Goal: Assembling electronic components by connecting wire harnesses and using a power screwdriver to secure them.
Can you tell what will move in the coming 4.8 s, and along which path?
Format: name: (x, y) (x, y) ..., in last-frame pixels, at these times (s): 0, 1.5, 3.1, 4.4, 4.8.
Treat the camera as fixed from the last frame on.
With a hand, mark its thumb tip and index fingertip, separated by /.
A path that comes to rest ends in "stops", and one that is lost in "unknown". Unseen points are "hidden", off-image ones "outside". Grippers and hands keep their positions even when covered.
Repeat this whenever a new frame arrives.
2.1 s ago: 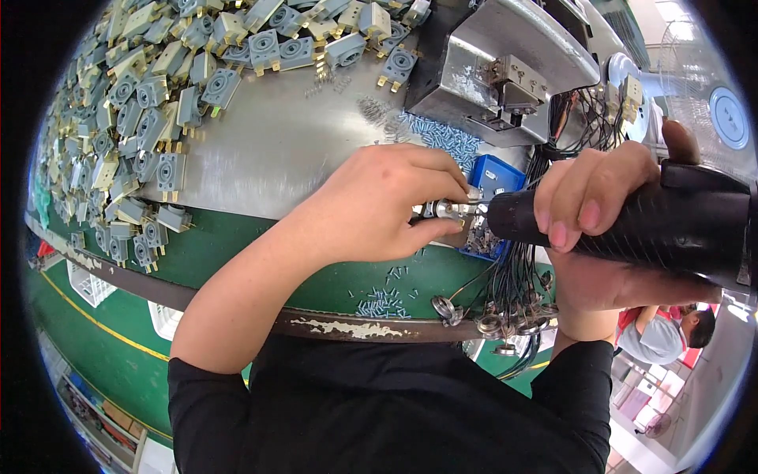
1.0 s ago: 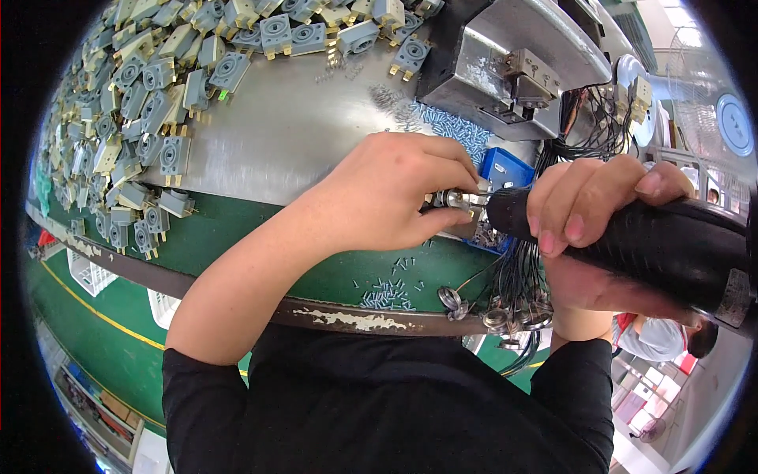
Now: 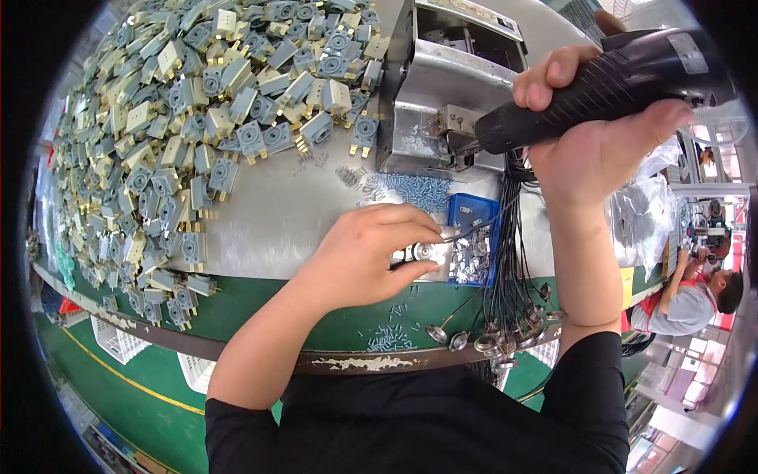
black power screwdriver: (598, 89) (594, 72) (522, 223) (561, 146) (561, 99)
thermostat switch assembly with metal disc and wire: (417, 252) hidden (416, 254) (434, 274) (436, 277)
right hand: (710, 132)/(592, 14) (688, 117)/(558, 12) (642, 358)/(519, 151) (595, 186)/(536, 77) (474, 288)/(470, 236)

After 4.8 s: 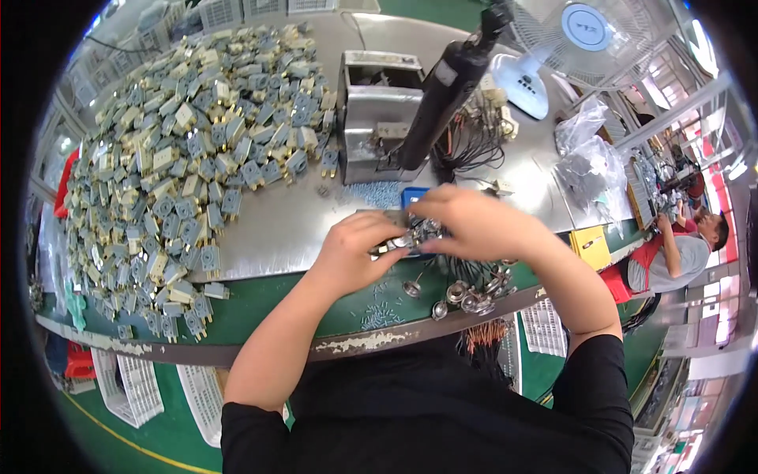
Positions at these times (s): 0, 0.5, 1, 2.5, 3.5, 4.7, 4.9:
thermostat switch assembly with metal disc and wire: (397, 243) (388, 226) (436, 200) (519, 167) stops
round metal disc with black wire: hidden hidden hidden (505, 264) (362, 218) (401, 218) (404, 220)
left hand: (401, 252)/(401, 232) (397, 235)/(383, 212) (409, 262)/(387, 214) (403, 257)/(401, 248) (371, 207)/(366, 199) (397, 217)/(413, 212) (400, 223)/(415, 214)
right hand: (431, 248)/(416, 211) (410, 239)/(414, 215) (451, 224)/(450, 182) (512, 256)/(504, 248) (420, 203)/(405, 196) (420, 214)/(418, 207) (425, 215)/(421, 210)

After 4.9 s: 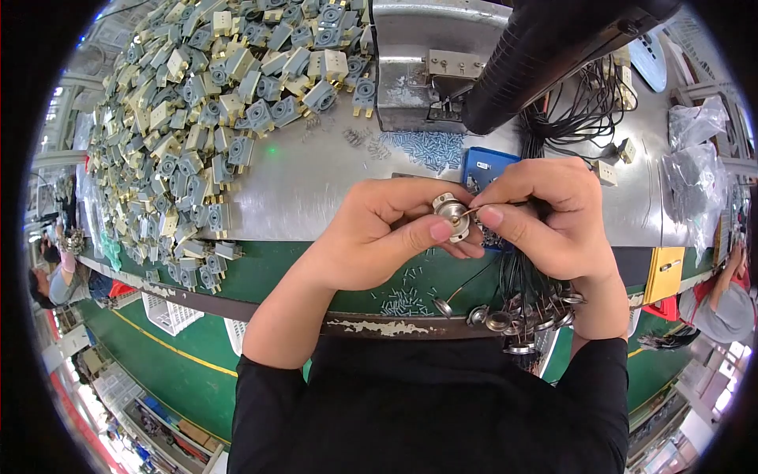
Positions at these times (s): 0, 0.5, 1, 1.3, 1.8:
round metal disc with black wire: (451, 217) (445, 227) (435, 233) (438, 221) (430, 168)
left hand: (444, 222)/(473, 204) (438, 237)/(464, 206) (443, 269)/(422, 219) (452, 236)/(426, 217) (413, 164)/(417, 156)
right hand: (484, 220)/(482, 209) (476, 225)/(480, 218) (462, 232)/(467, 219) (470, 214)/(478, 206) (462, 213)/(438, 165)

